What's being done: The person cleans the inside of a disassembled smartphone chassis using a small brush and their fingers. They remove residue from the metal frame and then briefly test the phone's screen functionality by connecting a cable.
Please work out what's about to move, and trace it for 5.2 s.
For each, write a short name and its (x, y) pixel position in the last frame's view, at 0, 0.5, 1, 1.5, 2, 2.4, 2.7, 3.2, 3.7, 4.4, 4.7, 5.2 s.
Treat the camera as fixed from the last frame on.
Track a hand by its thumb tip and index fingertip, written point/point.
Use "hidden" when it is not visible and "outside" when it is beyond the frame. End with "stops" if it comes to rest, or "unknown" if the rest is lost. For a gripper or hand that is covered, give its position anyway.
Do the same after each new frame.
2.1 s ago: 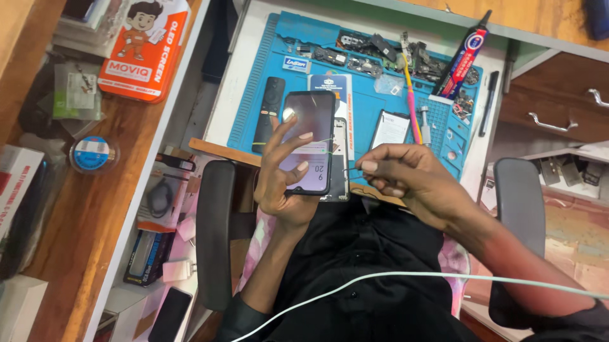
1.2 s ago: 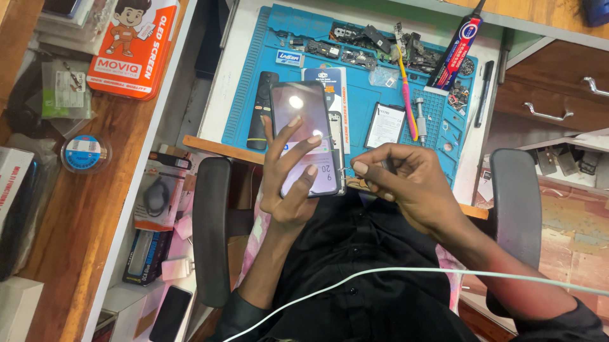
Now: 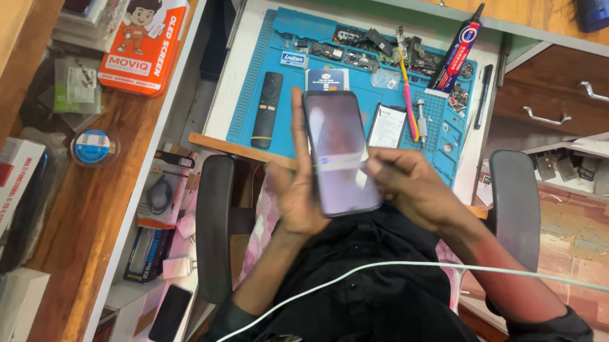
black smartphone with lit screen: (342, 153) (334, 147) (337, 159) (318, 154) (277, 134) (303, 152) (317, 152) (325, 151) (389, 95) (532, 19) stops
green rubber band: (341, 163) (335, 161) (343, 171) (345, 190) (408, 145) hidden hidden hidden hidden hidden hidden hidden
bare metal phone chassis: (340, 152) (340, 152) (340, 152) (340, 152) (340, 152) (340, 152) (340, 152) (340, 152) (340, 152) (340, 152) (321, 144) (342, 155)
left hand: (287, 159)/(295, 92) (297, 139)/(312, 92) (325, 136)/(326, 101) (295, 127)/(287, 99) (231, 115)/(243, 74) (270, 122)/(287, 92) (288, 123)/(300, 96) (297, 122)/(303, 96) (333, 116)/(351, 91) (359, 175)/(324, 120) (346, 165)/(319, 106) (365, 182)/(321, 103)
right hand: (371, 162)/(355, 159) (347, 165)/(346, 153) (356, 188)/(363, 182) (343, 204)/(366, 196) (393, 145)/(395, 151) (447, 90)/(445, 96) (451, 96)/(453, 90) (441, 111)/(437, 113) (433, 133)/(423, 134) (573, 17)/(545, 35) (485, 95)/(478, 71) (420, 152)/(382, 164)

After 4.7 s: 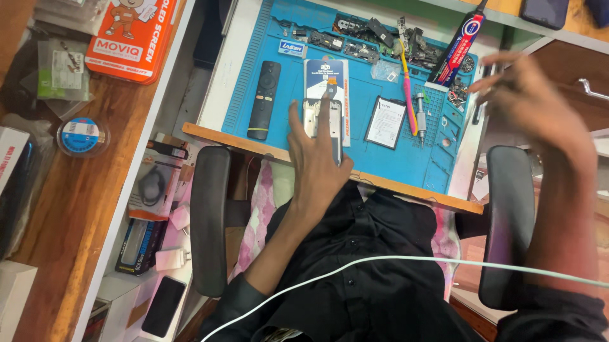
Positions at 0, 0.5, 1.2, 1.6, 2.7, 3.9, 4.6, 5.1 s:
bare metal phone chassis: (323, 136) (353, 153) (372, 174) (267, 188) hidden hidden (333, 229) (333, 216)
small dark scraper blade: hidden hidden hidden (439, 147) (348, 123) (330, 142) (335, 165) (328, 186)
left hand: (348, 158)/(321, 96) (367, 176)/(324, 93) (259, 164)/(260, 85) (207, 148)/(275, 114) (256, 152)/(322, 105) (296, 114)/(384, 119) (307, 110)/(371, 129) (300, 107)/(359, 121)
right hand: (494, 88)/(488, 63) (425, 146)/(384, 157) (418, 151)/(391, 153) (436, 161)/(420, 126) (354, 138)/(365, 117) (340, 150)/(347, 132) (345, 175)/(346, 155) (337, 192)/(336, 169)

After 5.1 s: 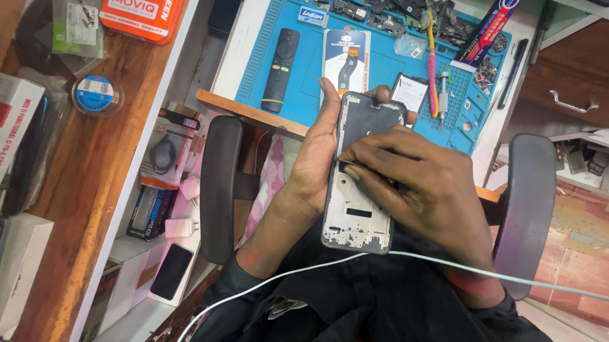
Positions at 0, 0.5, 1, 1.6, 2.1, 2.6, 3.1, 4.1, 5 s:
bare metal phone chassis: (364, 173) (363, 166) (361, 163) (356, 156) (353, 152) (362, 161) (370, 112) (376, 122) (377, 124)
small dark scraper blade: (344, 163) (342, 157) (341, 152) (334, 178) (330, 182) (380, 100) (441, 68) (332, 121) (331, 124)
left hand: (319, 79)/(381, 96) (319, 77)/(378, 93) (316, 76)/(373, 92) (315, 69)/(367, 87) (319, 67)/(365, 85) (335, 74)/(380, 88) (367, 143)/(329, 69) (386, 158)/(342, 104) (387, 159)/(343, 108)
right hand: (353, 170)/(353, 146) (354, 164)/(351, 141) (351, 163)/(350, 141) (346, 183)/(341, 160) (341, 191)/(337, 168) (375, 123)/(373, 109) (438, 78)/(440, 67) (341, 132)/(348, 112) (341, 135)/(348, 117)

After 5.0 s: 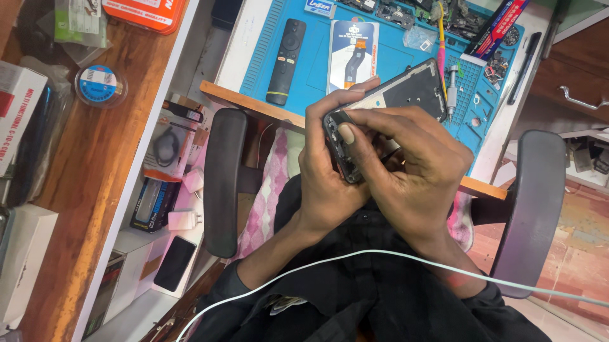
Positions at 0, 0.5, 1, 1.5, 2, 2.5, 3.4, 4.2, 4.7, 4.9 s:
bare metal phone chassis: (385, 119) (386, 119) (384, 118) (385, 129) (388, 133) (391, 134) (398, 143) (401, 159) (408, 157) (409, 156)
small dark scraper blade: (339, 118) (337, 121) (338, 118) (342, 125) (344, 130) (342, 144) (351, 141) (377, 126) (359, 141) (355, 141)
left hand: (395, 155)/(352, 102) (399, 157)/(352, 102) (402, 154)/(352, 95) (398, 164)/(355, 106) (399, 166)/(356, 114) (401, 174)/(359, 118) (410, 184)/(368, 122) (417, 192)/(353, 114) (417, 197)/(372, 106) (414, 197)/(374, 111)
right hand: (348, 130)/(357, 110) (345, 132)/(352, 112) (343, 127)/(350, 107) (349, 136)/(356, 116) (352, 137)/(358, 117) (351, 149)/(353, 128) (360, 142)/(369, 123) (380, 130)/(391, 116) (366, 147)/(377, 127) (365, 148)/(374, 125)

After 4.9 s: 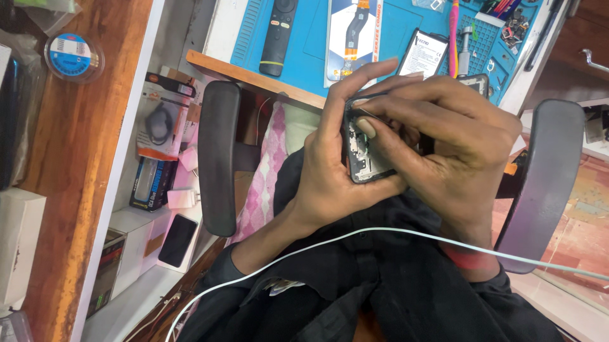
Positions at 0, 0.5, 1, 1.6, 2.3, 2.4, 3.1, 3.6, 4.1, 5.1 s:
bare metal phone chassis: (415, 128) (411, 129) (409, 130) (405, 134) (402, 136) (400, 133) (396, 140) (364, 157) stops
small dark scraper blade: (356, 112) (351, 116) (350, 126) (346, 153) (344, 169) (342, 161) (342, 166) (380, 90) (372, 79) (363, 88)
left hand: (420, 174)/(377, 77) (413, 173)/(381, 91) (408, 177)/(381, 100) (400, 187)/(380, 103) (395, 185)/(377, 102) (395, 183)/(377, 102) (391, 188)/(379, 102) (332, 116)/(367, 46) (328, 102)/(381, 64) (329, 98)/(379, 67)
right hand: (366, 120)/(377, 93) (358, 119)/(366, 99) (360, 136)/(359, 117) (360, 156)/(359, 138) (359, 168)/(353, 153) (358, 163)/(352, 147) (362, 169)/(353, 155) (386, 106)/(400, 79) (379, 87)/(393, 69) (365, 94)/(377, 71)

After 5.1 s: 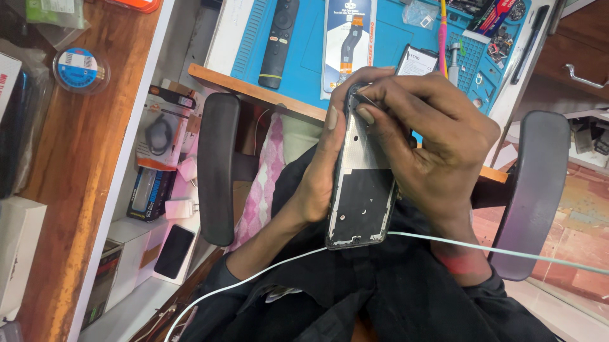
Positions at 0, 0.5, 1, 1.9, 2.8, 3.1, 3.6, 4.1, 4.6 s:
bare metal phone chassis: (365, 166) (363, 164) (362, 162) (362, 163) (355, 162) stops
small dark scraper blade: (361, 100) (365, 92) (363, 98) (357, 111) (342, 129) (343, 128) (339, 133) (336, 139) (333, 146)
left hand: (328, 109)/(375, 79) (331, 108)/(376, 74) (329, 104)/(381, 79) (329, 100)/(381, 71) (324, 97)/(372, 78) (327, 97)/(373, 79) (324, 94)/(371, 80) stops
right hand: (362, 106)/(373, 84) (368, 99)/(379, 79) (365, 105)/(376, 86) (366, 114)/(374, 92) (350, 131)/(355, 111) (352, 130)/(357, 110) (348, 135)/(349, 118) (345, 142)/(347, 124) (345, 147)/(345, 128)

